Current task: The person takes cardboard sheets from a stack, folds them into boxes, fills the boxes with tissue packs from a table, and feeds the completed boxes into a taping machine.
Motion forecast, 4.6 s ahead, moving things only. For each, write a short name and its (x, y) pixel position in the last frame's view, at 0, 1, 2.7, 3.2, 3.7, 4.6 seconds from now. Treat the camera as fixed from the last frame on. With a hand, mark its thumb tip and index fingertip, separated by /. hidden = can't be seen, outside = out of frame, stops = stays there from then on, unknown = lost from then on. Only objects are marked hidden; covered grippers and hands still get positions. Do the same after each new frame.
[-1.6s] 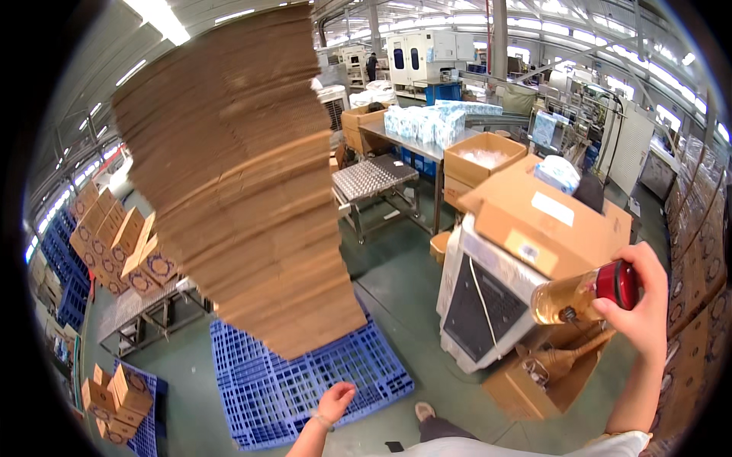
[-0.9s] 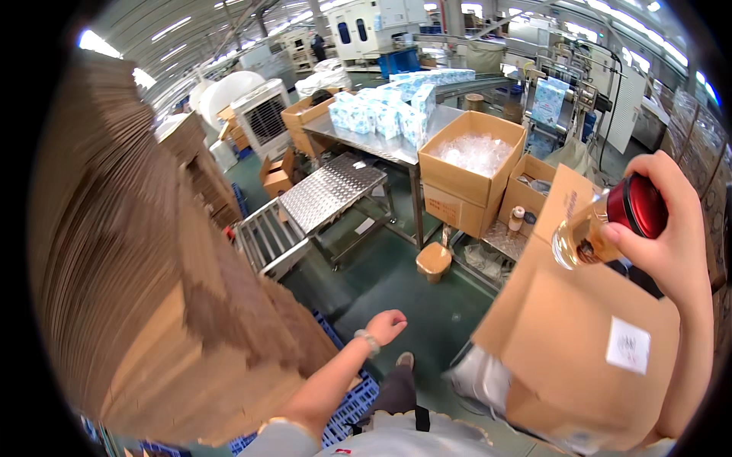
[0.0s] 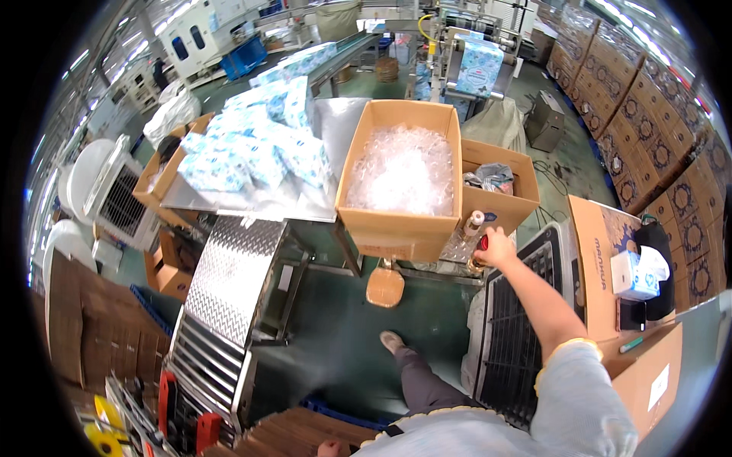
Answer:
left hand: (341, 440)/(341, 441) (285, 391)/(286, 396) unknown
right hand: (477, 257)/(489, 235) (457, 223)/(461, 215) (242, 281)/(245, 282) (249, 267)/(252, 268) (173, 261)/(154, 246) (164, 253)/(176, 256)

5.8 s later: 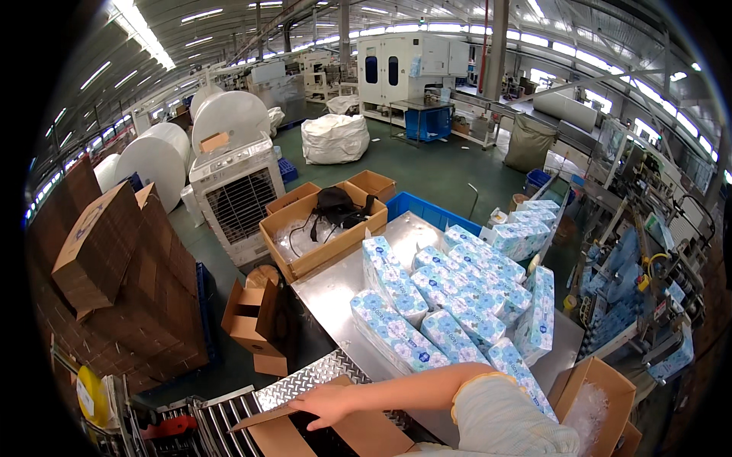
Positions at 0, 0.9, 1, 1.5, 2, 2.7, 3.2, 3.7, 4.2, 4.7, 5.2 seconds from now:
brown MANHUA cardboard box: (320, 428) (279, 436) (261, 443) (338, 432) (326, 435) (345, 432) stops
blue floral tissue pack: (395, 334) (395, 334) (395, 334) (395, 334) (395, 334) (390, 345) (281, 381) (369, 450) (359, 441) stops
blue floral tissue pack: (455, 340) (455, 340) (455, 340) (455, 340) (455, 340) (462, 372) (447, 341) (335, 422) (348, 418) stops
blue floral tissue pack: (392, 278) (392, 278) (392, 278) (392, 278) (392, 278) (392, 278) (392, 278) (392, 278) (392, 278) (384, 299) (284, 299)
blue floral tissue pack: (517, 375) (517, 375) (517, 375) (517, 375) (517, 375) (517, 375) (517, 375) (517, 375) (517, 375) (507, 408) (478, 378)
left hand: outside (201, 445)/(212, 444) (199, 449)/(215, 449) (288, 441)/(272, 426) (250, 451)/(239, 448) (375, 337)/(391, 329) (278, 430)/(254, 389) outside/(342, 443) (360, 359)/(354, 347) (383, 328)/(377, 305) (290, 366)/(273, 335)
right hand: (317, 425)/(293, 405) (321, 413)/(332, 407) (304, 427)/(303, 421) (333, 444)/(324, 426) (395, 407)/(388, 390) (470, 411)/(487, 371) (455, 376)/(482, 332) (339, 433)/(305, 425) (395, 401)/(399, 392) (496, 420)/(515, 380) (494, 404)/(517, 373)

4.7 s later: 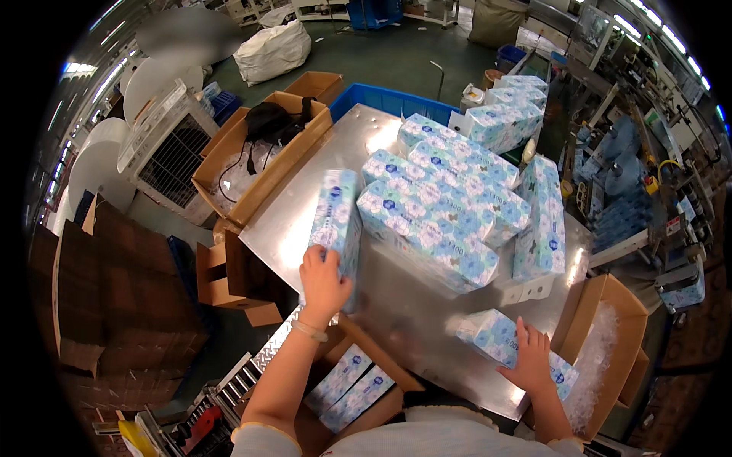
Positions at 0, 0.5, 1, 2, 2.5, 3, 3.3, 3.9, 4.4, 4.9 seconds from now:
blue floral tissue pack: (335, 234) (201, 296) (269, 359) (365, 416) stops
blue floral tissue pack: (515, 352) (476, 327) (292, 442) (331, 376) (332, 364) stops
blue floral tissue pack: (426, 238) (426, 238) (426, 238) (426, 238) (426, 238) (426, 238) (426, 238) (426, 238) (431, 322) (303, 397)
blue floral tissue pack: (426, 194) (426, 194) (426, 194) (426, 194) (426, 194) (426, 194) (426, 194) (426, 194) (426, 194) (436, 283)
left hand: (345, 270)/(330, 243) (241, 375)/(213, 339) (355, 428)/(346, 407) (373, 403)/(373, 386) (360, 384)/(347, 360) (334, 383)/(329, 375) (353, 393)/(354, 384) (313, 395)/(305, 384) (400, 325)/(417, 295) (294, 429)/(260, 410)
right hand: (503, 363)/(522, 316) (499, 358)/(527, 327) (339, 456)/(298, 440) (327, 399)/(310, 386) (584, 367)/(595, 372) (589, 381)/(594, 374) (594, 378)/(598, 372) (398, 325)/(420, 287) (451, 303)/(463, 246) (484, 320)/(488, 268)

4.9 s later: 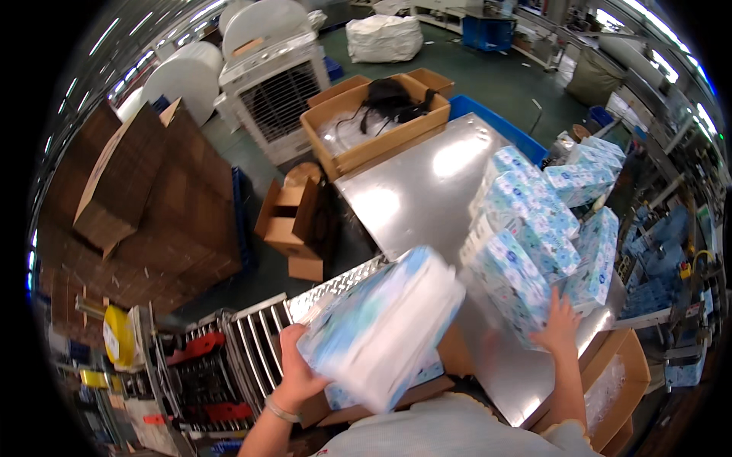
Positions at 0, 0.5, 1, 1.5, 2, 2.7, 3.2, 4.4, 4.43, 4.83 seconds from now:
brown MANHUA cardboard box: (389, 383) (389, 383) (389, 383) (362, 360) (268, 378) (267, 378) (266, 362) (191, 373) stops
blue floral tissue pack: (383, 326) (384, 351) (379, 356) (379, 356) (379, 356) hidden hidden hidden hidden hidden
blue floral tissue pack: (509, 280) (376, 283) (360, 328) (356, 331) (356, 331) hidden hidden hidden hidden hidden
left hand: (340, 362)/(318, 330) (366, 367)/(363, 342) (359, 359)/(339, 336) (311, 388)/(296, 380) (271, 416)/(259, 396) (272, 380)/(252, 367) (266, 367)/(251, 348) (178, 451)/(185, 443) stops
right hand: (531, 328)/(552, 283) (444, 356)/(454, 311) (377, 352)/(364, 325) (455, 330)/(454, 314) (295, 380)/(294, 350) (314, 367)/(319, 327) (307, 341)/(319, 333) (213, 397)/(213, 391) (204, 398)/(201, 390) (164, 401)/(166, 391)

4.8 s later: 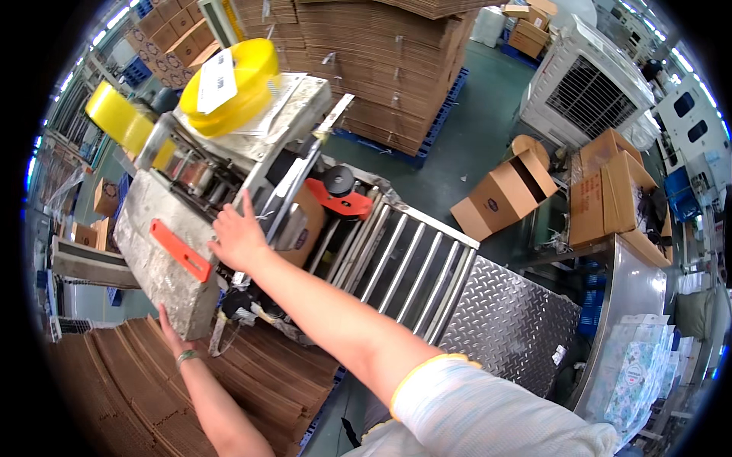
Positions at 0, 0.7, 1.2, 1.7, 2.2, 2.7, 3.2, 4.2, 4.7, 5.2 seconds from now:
left hand: (159, 305)/(175, 295) (155, 303)/(171, 297) (261, 349)/(245, 336) (370, 385)/(366, 380) (197, 368)/(192, 366) (140, 284)/(141, 306) (63, 244)/(52, 266) unknown
right hand: (211, 244)/(225, 228) (213, 249)/(213, 213) (495, 393)/(491, 399) (509, 384)/(493, 389) (467, 314)/(475, 305) (208, 212)/(208, 179) (212, 230)/(201, 204) (195, 247)/(202, 225) (453, 357)/(460, 352) (510, 384)/(504, 400)

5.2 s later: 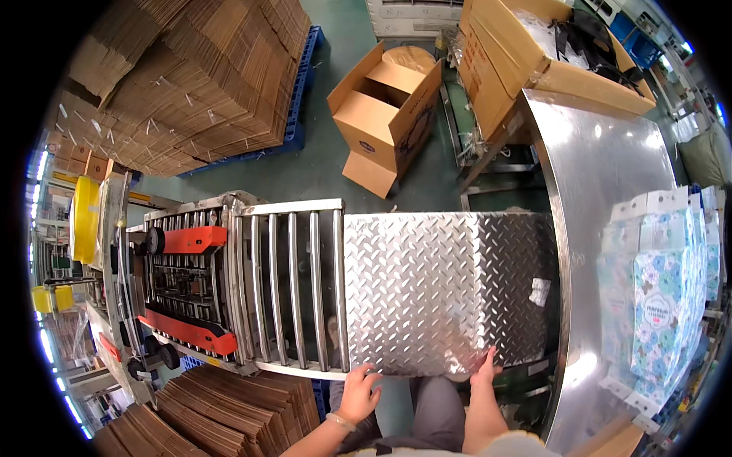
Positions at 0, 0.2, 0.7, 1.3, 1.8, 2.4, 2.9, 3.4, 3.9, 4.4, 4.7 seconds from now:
cardboard box with blue emblem: (384, 114) (384, 114) (384, 114) (379, 111) (251, 106) (386, 276) (401, 249) (456, 230) (334, 324) (396, 239) (456, 221)
left hand: (378, 387)/(379, 375) (386, 331)/(385, 313) (395, 297)/(385, 272) (393, 293)/(384, 268) (108, 197)/(120, 184) (430, 405)/(430, 405) (472, 401)/(479, 388) (302, 196)/(322, 166) (209, 379)/(203, 346) (283, 283)/(288, 242) (386, 222)/(368, 191)
right hand: (494, 347)/(500, 362) (493, 348)/(498, 360) (430, 157)/(418, 124) (409, 74)/(408, 76) (477, 259)/(468, 247) (503, 319)/(499, 315) (552, 277)/(564, 259) (580, 264)/(609, 248) (463, 267)/(466, 246) (493, 246)/(501, 241) (629, 280)/(621, 271)

